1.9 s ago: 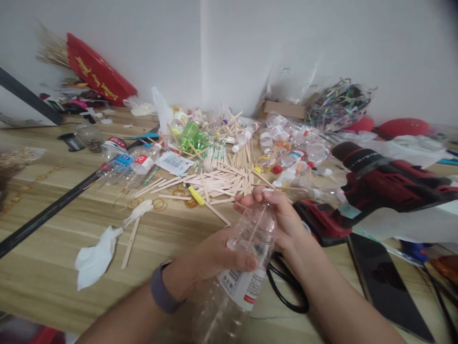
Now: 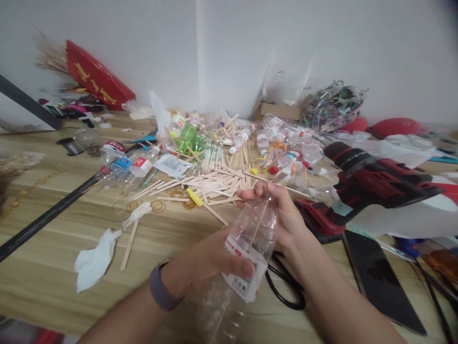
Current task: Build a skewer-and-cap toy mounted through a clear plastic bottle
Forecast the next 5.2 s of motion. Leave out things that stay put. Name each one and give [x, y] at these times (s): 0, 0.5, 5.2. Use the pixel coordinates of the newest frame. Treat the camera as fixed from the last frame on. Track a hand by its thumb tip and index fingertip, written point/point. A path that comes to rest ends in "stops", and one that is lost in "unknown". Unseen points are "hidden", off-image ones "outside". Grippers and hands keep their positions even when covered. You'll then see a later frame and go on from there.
clear plastic bottle toy with white cap, skewer and pull string: [240, 269] hidden [213, 236]
right hand: [263, 181]/[259, 192] [246, 235]/[233, 239] [254, 241]/[245, 240]

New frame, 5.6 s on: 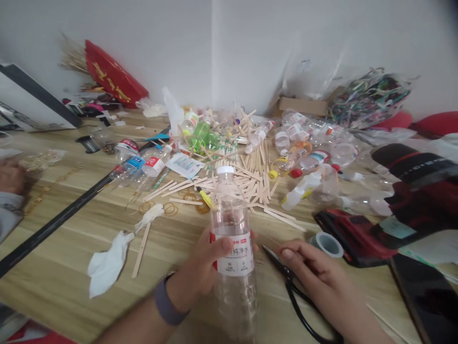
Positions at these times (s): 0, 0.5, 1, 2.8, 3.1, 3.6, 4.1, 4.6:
clear plastic bottle toy with white cap, skewer and pull string: [233, 254] [227, 245] [220, 237] [213, 234] [223, 247] [228, 252] [211, 234] [221, 244]
left hand: [235, 239]/[245, 229] [223, 228]/[234, 218] [213, 219]/[231, 218] [207, 213]/[225, 215] [221, 227]/[239, 227] [227, 233]/[242, 228] [206, 214]/[224, 215] [218, 223]/[236, 225]
right hand: [280, 248]/[275, 258] [331, 233]/[329, 235] [338, 231]/[333, 242] unknown

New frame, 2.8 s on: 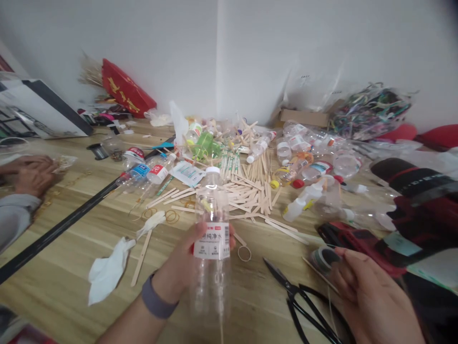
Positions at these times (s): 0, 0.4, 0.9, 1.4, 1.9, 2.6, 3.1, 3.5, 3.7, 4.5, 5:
clear plastic bottle toy with white cap, skewer and pull string: [212, 244] [221, 257] [226, 263] [210, 244] [220, 253] [229, 264] [235, 270] [226, 253] [225, 257] [239, 280] [237, 277]
left hand: [207, 222]/[225, 224] [220, 236]/[238, 237] [226, 243]/[241, 238] [205, 223]/[223, 224] [217, 232]/[235, 235] [228, 247]/[239, 237] [245, 258]/[243, 241] [230, 237]/[235, 232] [226, 239]/[235, 231] [254, 275]/[250, 249] [247, 271]/[248, 248]

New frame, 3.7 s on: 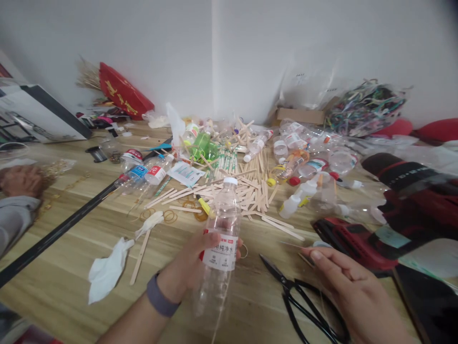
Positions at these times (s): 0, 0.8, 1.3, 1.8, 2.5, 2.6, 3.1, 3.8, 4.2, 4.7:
clear plastic bottle toy with white cap, skewer and pull string: [220, 253] [234, 274] [231, 272] [238, 290] [210, 249] [208, 247] [208, 247] [223, 265] [212, 249] [197, 237]
left hand: [220, 235]/[230, 228] [247, 269]/[245, 246] [240, 265]/[243, 244] [253, 294]/[255, 265] [209, 228]/[225, 230] [206, 225]/[222, 228] [207, 225]/[223, 227] [224, 245]/[238, 240] [213, 229]/[227, 232] [197, 217]/[211, 220]
right hand: [308, 253]/[305, 257] [267, 272]/[255, 270] [286, 266]/[283, 280] [298, 258]/[303, 226] [311, 275]/[302, 280] [322, 269]/[313, 269] [322, 256]/[314, 256] [294, 273]/[282, 275] [317, 267]/[306, 265] [317, 258]/[313, 264]

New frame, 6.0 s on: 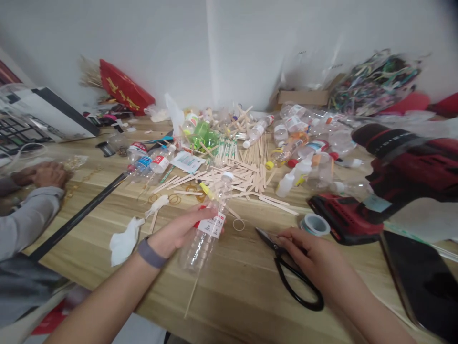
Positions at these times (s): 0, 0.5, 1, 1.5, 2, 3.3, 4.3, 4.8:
clear plastic bottle toy with white cap, skewer and pull string: [209, 225] [217, 219] [215, 222] [233, 243] [229, 246] stops
left hand: [220, 210]/[220, 214] [226, 205]/[225, 209] [223, 210]/[226, 209] [244, 236]/[244, 221] [244, 240]/[248, 228] [233, 248]/[244, 232] [238, 256]/[246, 235] [238, 252]/[247, 233]
right hand: [280, 237]/[276, 245] [317, 211]/[314, 218] [292, 226]/[287, 215] [267, 242]/[259, 252] [281, 238]/[294, 202] [269, 250]/[262, 260] [289, 234]/[284, 236] [269, 249]/[253, 243]

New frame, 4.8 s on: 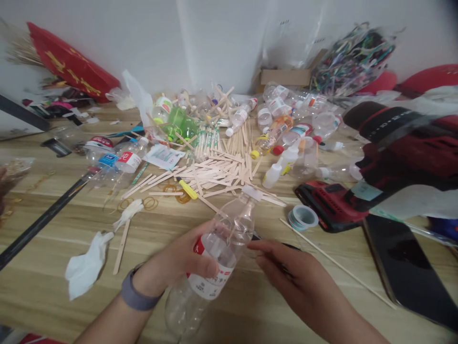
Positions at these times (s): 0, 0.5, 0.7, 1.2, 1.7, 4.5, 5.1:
clear plastic bottle toy with white cap, skewer and pull string: [210, 267] [202, 259] [199, 253] [200, 259] [210, 267] [209, 224] [218, 226]
left hand: [221, 274]/[233, 241] [208, 253]/[221, 227] [206, 245]/[218, 224] [203, 252]/[219, 229] [224, 265]/[232, 241] [220, 208]/[220, 214] [225, 207]/[221, 207]
right hand: [258, 256]/[241, 249] [262, 268]/[254, 280] [281, 276]/[275, 291] [281, 258]/[267, 255] [378, 233]/[328, 248] [394, 297]/[385, 332] [275, 252]/[278, 255]

